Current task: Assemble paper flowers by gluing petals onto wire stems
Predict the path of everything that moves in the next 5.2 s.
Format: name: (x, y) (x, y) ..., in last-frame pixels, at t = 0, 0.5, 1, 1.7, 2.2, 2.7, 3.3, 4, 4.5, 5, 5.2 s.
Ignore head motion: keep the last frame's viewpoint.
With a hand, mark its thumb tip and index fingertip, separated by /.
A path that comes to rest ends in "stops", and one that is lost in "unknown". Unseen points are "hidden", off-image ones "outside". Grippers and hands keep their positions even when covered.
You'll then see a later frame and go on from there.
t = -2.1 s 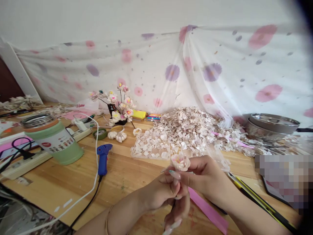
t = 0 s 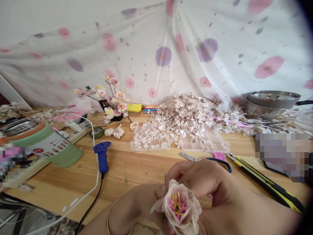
pale pink flower on a wire stem: (180, 208) (180, 209) (195, 177) (190, 169) (229, 189) (167, 167) (159, 177) (198, 135) (183, 148) (181, 145) (178, 147)
right hand: outside outside (186, 204)/(186, 205) (192, 187)/(189, 192) (209, 205)/(203, 210) (181, 193)/(178, 200) (198, 190)/(187, 181) (200, 167)/(194, 174) (193, 185)/(191, 200) (189, 186)/(186, 197) (188, 189)/(185, 201)

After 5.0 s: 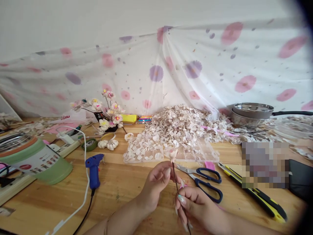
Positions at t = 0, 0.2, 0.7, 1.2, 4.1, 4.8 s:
pale pink flower on a wire stem: (172, 157) (169, 159) (167, 159) (168, 155) outside outside
left hand: (170, 173)/(176, 170) (176, 180)/(178, 182) (173, 179)/(175, 180) (173, 176)/(174, 178) outside outside
right hand: (179, 199)/(177, 212) (178, 203)/(176, 215) outside outside outside unknown

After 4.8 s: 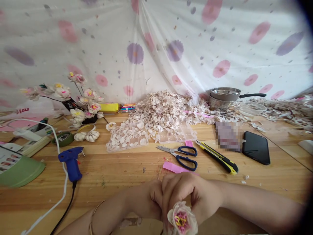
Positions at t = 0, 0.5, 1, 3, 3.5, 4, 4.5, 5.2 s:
pale pink flower on a wire stem: (182, 220) (180, 208) (171, 186) (147, 147) (147, 152) (147, 156) (151, 182) (161, 176)
right hand: outside/(181, 228) outside/(181, 220) (176, 226)/(159, 177) unknown

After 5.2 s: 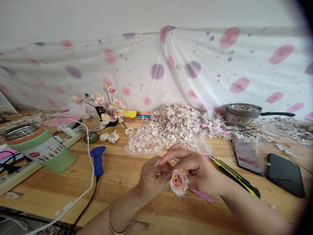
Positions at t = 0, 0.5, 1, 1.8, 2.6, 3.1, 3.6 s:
pale pink flower on a wire stem: (179, 183) (164, 175) (156, 172) (148, 170) stops
left hand: (171, 167)/(172, 176) (166, 169)/(165, 174) unknown
right hand: (170, 181)/(169, 186) (173, 176)/(166, 159) (165, 156)/(168, 167) (141, 131)/(143, 130) (135, 137)/(136, 135) stops

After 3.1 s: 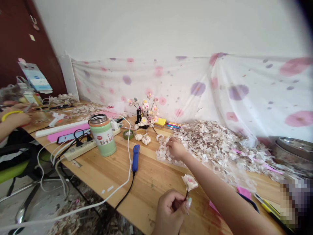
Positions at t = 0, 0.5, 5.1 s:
right hand: (166, 147)/(167, 146) (166, 147)/(166, 145) (188, 152)/(187, 150)

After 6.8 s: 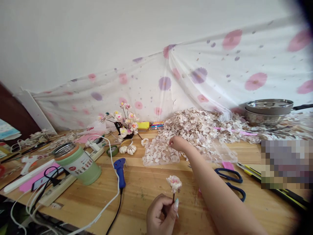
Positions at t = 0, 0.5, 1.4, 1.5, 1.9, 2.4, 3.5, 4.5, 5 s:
pale pink flower on a wire stem: (174, 184) (174, 184) (175, 183) (175, 184) (174, 184) (175, 184) (176, 185) (166, 181) (156, 178)
left hand: (175, 202)/(176, 210) (175, 202)/(175, 210) (174, 201)/(175, 211) (174, 202)/(175, 211) (174, 201)/(175, 210) (175, 201)/(176, 211) (175, 202)/(177, 210) (168, 200)/(170, 207) (162, 198)/(162, 200)
right hand: (169, 146)/(169, 144) (166, 146)/(166, 143) (164, 150)/(163, 146) (164, 150)/(163, 146) (163, 147)/(163, 143) (166, 141)/(166, 139) (161, 150)/(158, 152) (164, 139)/(158, 140) (178, 181)/(174, 183)

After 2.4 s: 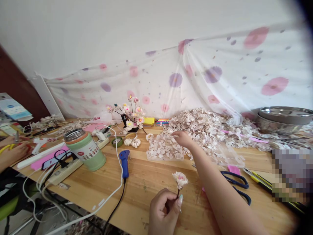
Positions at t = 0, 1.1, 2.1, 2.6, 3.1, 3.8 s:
pale pink flower on a wire stem: (180, 180) (180, 181) (171, 177) (162, 173) (158, 179) (139, 199)
left hand: (179, 197)/(179, 206) (179, 197)/(179, 206) (173, 195)/(173, 201) (167, 192)/(165, 194) (165, 199)/(163, 199) (144, 214)/(146, 215)
right hand: (171, 138)/(171, 136) (166, 147)/(162, 148) (172, 136)/(165, 136) (183, 178)/(178, 180) outside (125, 170)/(133, 170)

